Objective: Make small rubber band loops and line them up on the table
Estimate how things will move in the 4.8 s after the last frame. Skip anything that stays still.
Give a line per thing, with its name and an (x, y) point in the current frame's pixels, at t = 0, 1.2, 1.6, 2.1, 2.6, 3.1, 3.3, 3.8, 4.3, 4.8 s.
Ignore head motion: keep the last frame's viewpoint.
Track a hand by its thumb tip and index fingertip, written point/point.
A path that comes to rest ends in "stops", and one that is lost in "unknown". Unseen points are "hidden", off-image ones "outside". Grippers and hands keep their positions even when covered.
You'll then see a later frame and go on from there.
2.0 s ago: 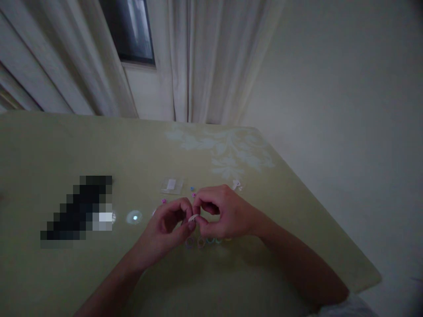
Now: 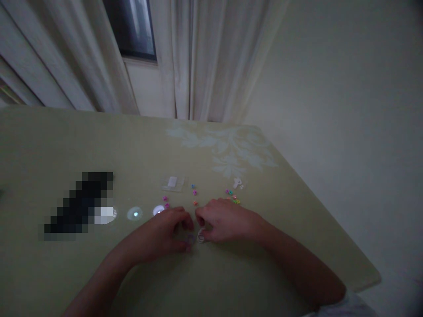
left hand: (184, 245)/(191, 232) (187, 244)/(194, 237) (198, 245)/(205, 239) (197, 241)/(203, 241) (197, 243)/(203, 240) (199, 241)/(201, 242) (200, 243)/(203, 242) (189, 245)/(198, 239) (189, 243)/(192, 245) (190, 238)/(190, 233)
right hand: (204, 237)/(204, 227) (217, 233)/(213, 219) (212, 247)/(210, 235) (211, 246)/(208, 239) (211, 246)/(206, 238) (214, 249)/(209, 238) (221, 245)/(215, 234) (229, 242)/(224, 232) (228, 245)/(223, 231) (228, 241)/(228, 235)

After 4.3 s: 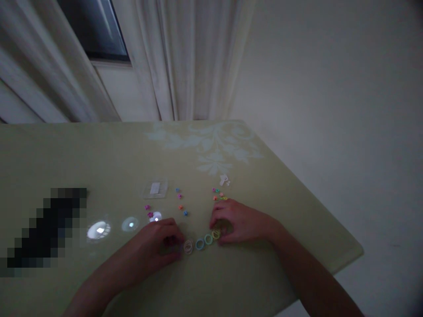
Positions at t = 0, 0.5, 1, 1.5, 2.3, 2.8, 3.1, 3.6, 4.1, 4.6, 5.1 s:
bunch of colorful beads: (219, 195) (219, 195) (219, 195) (218, 194) hidden hidden hidden hidden hidden (219, 196) (214, 206)
left hand: (178, 250)/(182, 252) (177, 245)/(178, 239) (155, 207)/(152, 209) (163, 206)/(163, 205) (186, 212)/(189, 198) (184, 206)/(186, 189) (186, 195)/(187, 179) (175, 203)/(176, 200) (174, 203)/(174, 209) (171, 196)/(171, 202) (173, 201)/(179, 200)
right hand: (219, 245)/(213, 232) (218, 241)/(217, 235) (219, 208)/(220, 204) (215, 203)/(212, 185) (208, 199)/(206, 194) (207, 198)/(205, 194) (209, 198)/(206, 193) (210, 201)/(210, 196) (210, 198)/(213, 197) (211, 195)/(216, 197) (196, 198)/(203, 202)

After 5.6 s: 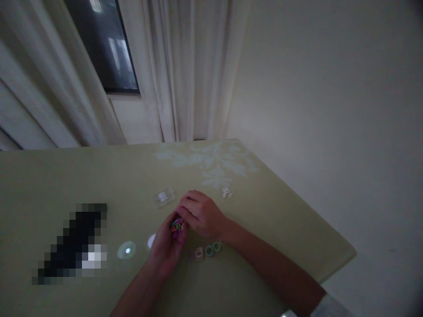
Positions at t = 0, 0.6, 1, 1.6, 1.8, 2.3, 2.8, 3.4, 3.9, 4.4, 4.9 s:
purple band loop: (189, 257) (189, 257) (189, 257) (189, 257) (189, 257) (189, 256) hidden hidden (184, 209) hidden hidden
clear plastic box: (164, 197) (164, 197) (164, 197) (188, 209) (196, 214) (202, 210) stops
bunch of colorful beads: (185, 209) (153, 212) (154, 215) (150, 218) stops
right hand: (178, 210)/(181, 215) (224, 196)/(225, 184) (226, 197)/(228, 184) (228, 196)/(230, 188) stops

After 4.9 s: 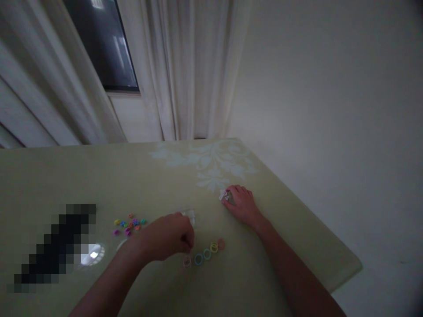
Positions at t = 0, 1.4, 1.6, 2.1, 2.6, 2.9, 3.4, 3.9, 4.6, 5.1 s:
pale pink band loop: (187, 262) hidden (182, 210) hidden hidden hidden hidden hidden hidden hidden
blue band loop: (198, 259) (198, 259) (198, 259) (198, 259) (198, 259) (198, 259) (186, 235) (175, 215) hidden hidden
left hand: (183, 248)/(189, 250) (182, 228)/(182, 231) (182, 210)/(181, 212) (184, 206)/(185, 210) (195, 233)/(197, 233) (192, 256)/(198, 259) (197, 257)/(201, 254) (173, 219)/(172, 219) (189, 228)/(193, 230) (199, 251)/(201, 255)

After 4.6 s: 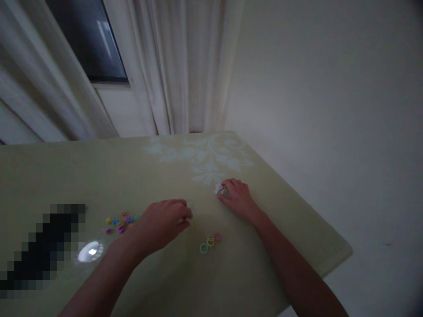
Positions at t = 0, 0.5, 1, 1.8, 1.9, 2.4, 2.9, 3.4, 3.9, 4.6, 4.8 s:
yellow band loop: (210, 241) (210, 241) (210, 241) (210, 241) (210, 241) (210, 241) (194, 226) (179, 212) (168, 201) hidden hidden
salmon band loop: (217, 237) (217, 237) (217, 237) (217, 237) (217, 237) hidden hidden hidden hidden (215, 227) (209, 216)
clear lid with white sticker: (221, 188) (220, 190) (219, 187) (211, 202) stops
left hand: (185, 223)/(189, 225) (196, 245)/(198, 249) (190, 247)/(191, 247) (183, 211)/(187, 214) (181, 211)/(187, 215) (210, 252)/(216, 243) (205, 240)/(214, 243) (200, 246)/(202, 246) (168, 203)/(166, 205) (171, 205)/(170, 206) (167, 202)/(169, 204)
right hand: (220, 195)/(221, 187) (220, 195)/(221, 187) (219, 190)/(218, 192) (212, 201)/(210, 201) (211, 202)/(210, 201) (216, 219)/(214, 218) (220, 240)/(218, 239) (218, 242)/(219, 239) (219, 242)/(216, 240) (214, 239)/(211, 234) (205, 227)/(204, 223)

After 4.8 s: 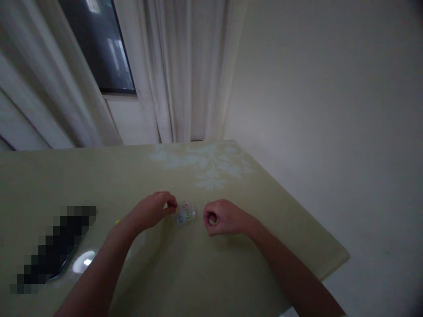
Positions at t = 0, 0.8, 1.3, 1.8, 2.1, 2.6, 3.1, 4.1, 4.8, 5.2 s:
bunch of colorful beads: hidden (135, 230) (134, 232) (133, 232) (133, 231) (132, 231) (132, 229) hidden (183, 216) (184, 215)
left hand: (172, 207)/(173, 209) (146, 221)/(144, 215) (151, 214)/(152, 214) (184, 202)/(184, 204) (184, 206)/(185, 207) (137, 209)/(135, 205) (127, 234)/(128, 225) (161, 210)/(163, 210) (189, 206)/(190, 207) (184, 207)/(186, 208)
right hand: (208, 231)/(207, 227) (190, 211)/(191, 211) (187, 201)/(189, 203) (186, 199)/(188, 200) (186, 198)/(189, 200) (179, 206)/(180, 205) (146, 241)/(139, 236) (174, 212)/(174, 215) (193, 205)/(192, 208) (194, 204)/(191, 207)

